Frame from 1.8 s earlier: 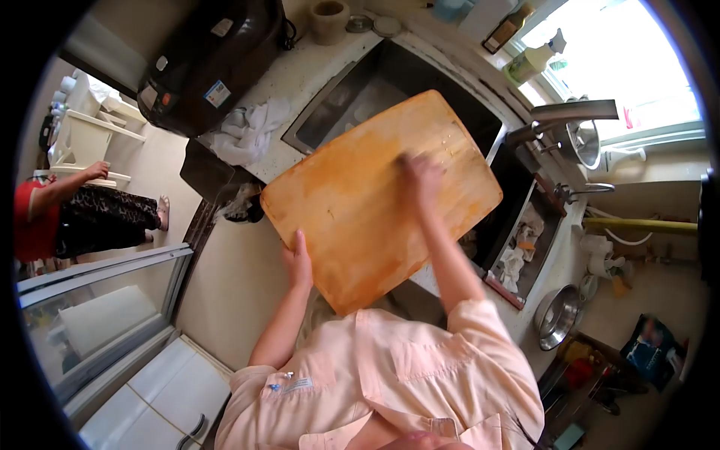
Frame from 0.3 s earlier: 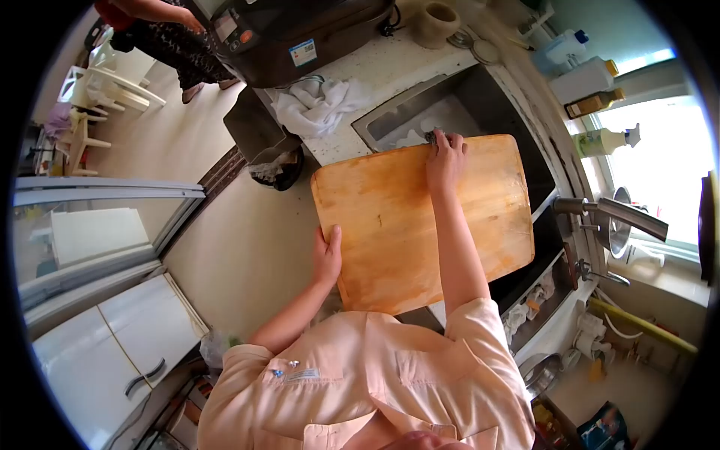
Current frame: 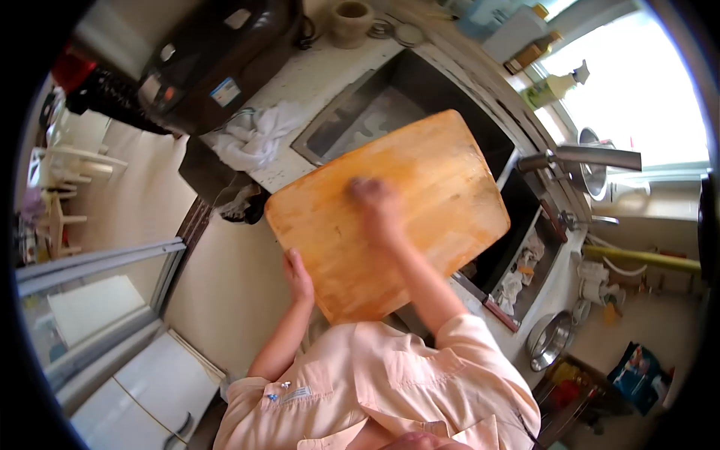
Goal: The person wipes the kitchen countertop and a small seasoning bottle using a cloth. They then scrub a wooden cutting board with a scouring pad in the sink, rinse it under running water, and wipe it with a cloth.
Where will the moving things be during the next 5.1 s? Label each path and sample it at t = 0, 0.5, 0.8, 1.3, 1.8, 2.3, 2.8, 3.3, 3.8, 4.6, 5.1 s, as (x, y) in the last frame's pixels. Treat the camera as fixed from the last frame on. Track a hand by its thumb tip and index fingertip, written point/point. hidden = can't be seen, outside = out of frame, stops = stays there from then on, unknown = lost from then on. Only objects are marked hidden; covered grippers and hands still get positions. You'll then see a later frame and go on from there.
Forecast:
wooden cutting board: (385, 214) (397, 214) (396, 213) (393, 213) (396, 224) (397, 216) (407, 218) (418, 208) (423, 210) (418, 208) (438, 209)
steel wool scouring pad: (358, 187) (480, 178) (563, 299) (551, 329) (431, 244) (455, 198) (483, 164) (525, 205) (464, 172) (512, 222) (563, 317)
left hand: (292, 250)/(298, 250) (290, 250)/(293, 243) (293, 248)/(295, 239) (288, 247)/(290, 239) (292, 244)/(300, 244) (295, 229)/(298, 227) (298, 221)/(299, 214) (307, 215)/(307, 210) (318, 236)/(312, 222) (315, 226)/(315, 221) (337, 207)/(330, 199)
right hand: (368, 201)/(362, 191) (481, 192)/(483, 181) (565, 298)/(572, 300) (551, 330)/(559, 327) (461, 250)/(460, 237) (455, 213)/(454, 203) (480, 166)/(478, 161) (528, 212)/(537, 205) (484, 184)/(487, 178) (522, 235)/(527, 228) (567, 318)/(574, 319)

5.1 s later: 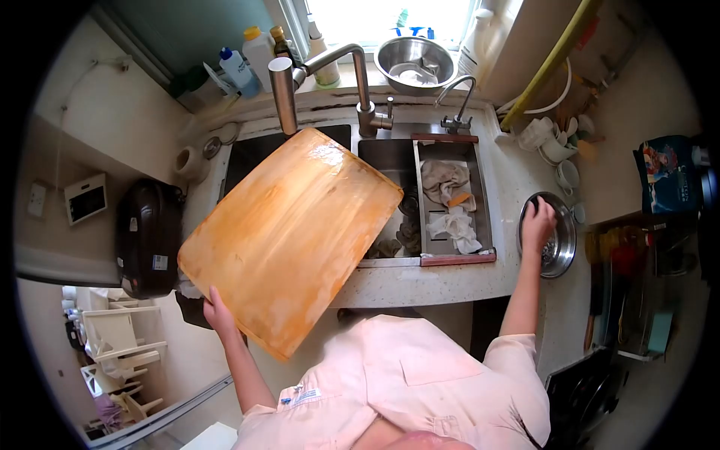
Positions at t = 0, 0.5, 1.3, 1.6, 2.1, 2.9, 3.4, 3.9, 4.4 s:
wooden cutting board: (289, 237) (294, 229) (294, 214) (295, 215) (294, 217) (280, 222) (285, 216) (269, 212) (314, 222)
steel wool scouring pad: (534, 204) (544, 245) stops
left hand: (210, 288)/(215, 285) (211, 273)/(217, 270) (211, 242)/(216, 240) (212, 243)/(218, 242) (214, 245)/(220, 243) (210, 250)/(225, 255) (208, 241)/(220, 243) (185, 242)/(197, 242) (235, 210)/(245, 216)
right hand: (529, 204)/(540, 197) (393, 115)/(400, 108) (383, 108)/(387, 115) (385, 109)/(390, 116) (320, 143)/(310, 147) (226, 210)/(220, 193) (369, 159)/(383, 164) (349, 152)/(365, 158) (415, 209)/(415, 215)

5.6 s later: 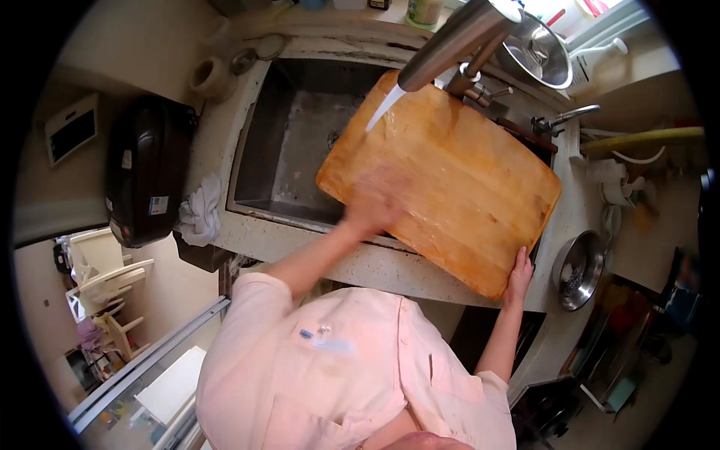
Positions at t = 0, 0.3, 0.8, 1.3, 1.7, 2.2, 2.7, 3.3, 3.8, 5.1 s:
wooden cutting board: (442, 182) (444, 186) (445, 183) (411, 178) (376, 192) (379, 175) (371, 162) (295, 223) (341, 193) (398, 160)
left hand: (400, 202)/(400, 172) (418, 207)/(411, 176) (426, 152)/(413, 122) (319, 115)/(318, 130) (241, 144)/(254, 131) (222, 141)/(249, 135) (185, 157)/(217, 130) (131, 225)/(154, 204) (229, 149)/(237, 159) (318, 131)/(312, 125)
right hand: (525, 247)/(516, 246) (524, 246)/(517, 244) (528, 245)/(514, 243) (508, 230)/(498, 232) (515, 223)/(509, 203) (528, 235)/(534, 199) (566, 231)/(571, 210) (486, 202)/(471, 196) (458, 146)/(456, 156) (522, 158)/(513, 164)

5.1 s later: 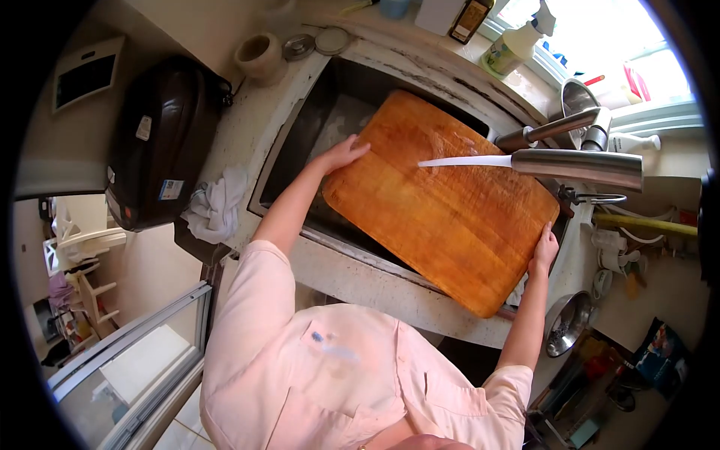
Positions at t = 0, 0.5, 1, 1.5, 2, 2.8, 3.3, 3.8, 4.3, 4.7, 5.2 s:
wooden cutting board: (441, 200) (436, 195) (403, 172) (379, 162) (392, 184) (395, 200) (329, 222) (261, 248) (260, 302) (354, 433) outside
left hand: (368, 150)/(358, 139) (342, 147)/(344, 161) (290, 120)/(290, 137) (252, 120)/(258, 136) (278, 145)/(282, 158) (261, 176)/(271, 168) (116, 294)/(134, 215) unknown
right hand: (549, 223)/(538, 225) (542, 225)/(534, 226) (509, 202)/(504, 201) (490, 178)/(486, 179) (512, 193)/(518, 192) (501, 212)/(491, 216) (458, 206)/(437, 207) (396, 214)/(366, 214) (373, 242)/(368, 226) (416, 250)/(412, 216) (415, 236)/(415, 218)

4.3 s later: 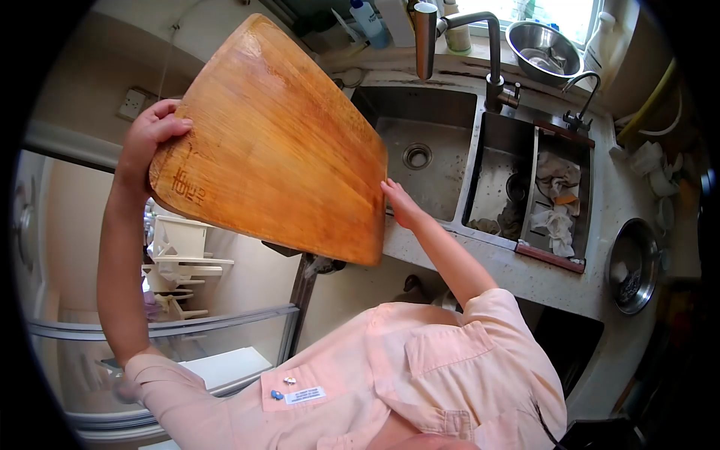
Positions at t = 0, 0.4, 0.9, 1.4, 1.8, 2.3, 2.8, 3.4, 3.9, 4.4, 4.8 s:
wooden cutting board: (276, 152) (275, 156) (248, 172) (248, 173) (250, 174) (263, 182) (281, 191) (286, 202) (281, 201) (258, 195) (265, 190)
left hand: (187, 120)/(195, 108) (191, 136)/(199, 116) (181, 173)/(190, 134) (178, 164)/(187, 128) (176, 171)/(183, 136) (175, 202)/(175, 160) (172, 208)/(172, 162) (165, 195)/(173, 156) (163, 199)/(170, 161) (177, 204)/(177, 167) (182, 202)/(180, 161)
right hand: (382, 180)/(388, 181) (397, 164)/(399, 151) (402, 161)/(402, 151) (397, 181)/(402, 180) (380, 198)/(385, 194) (339, 234)/(347, 243) (351, 236)/(356, 243) (441, 216)/(443, 215) (471, 230)/(471, 230) (359, 233)/(363, 238) (335, 226)/(345, 231)

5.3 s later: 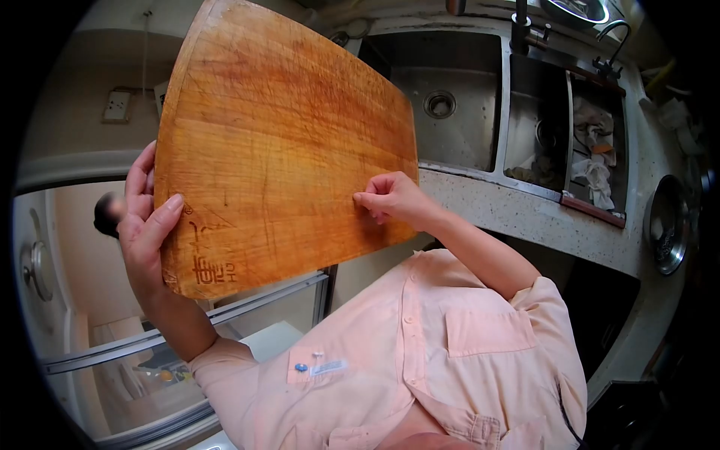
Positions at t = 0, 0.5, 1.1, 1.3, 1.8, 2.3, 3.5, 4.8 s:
wooden cutting board: (287, 152) (286, 148) (289, 150) (292, 152) (301, 158) (299, 161) (287, 152) (265, 142)
left hand: (175, 199)/(166, 144) (173, 197)/(165, 145) (175, 200)/(163, 142) (175, 199)/(164, 143) (174, 197)/(165, 144) (174, 201)/(166, 148) (172, 195)/(166, 137) (187, 242)/(187, 216)
right hand: (359, 194)/(374, 205) (362, 188)/(373, 202) (379, 193)/(388, 203) (399, 190)/(399, 191) (433, 198)/(437, 197) (404, 203)/(410, 204) (448, 174)/(450, 174) (351, 43)/(355, 17)

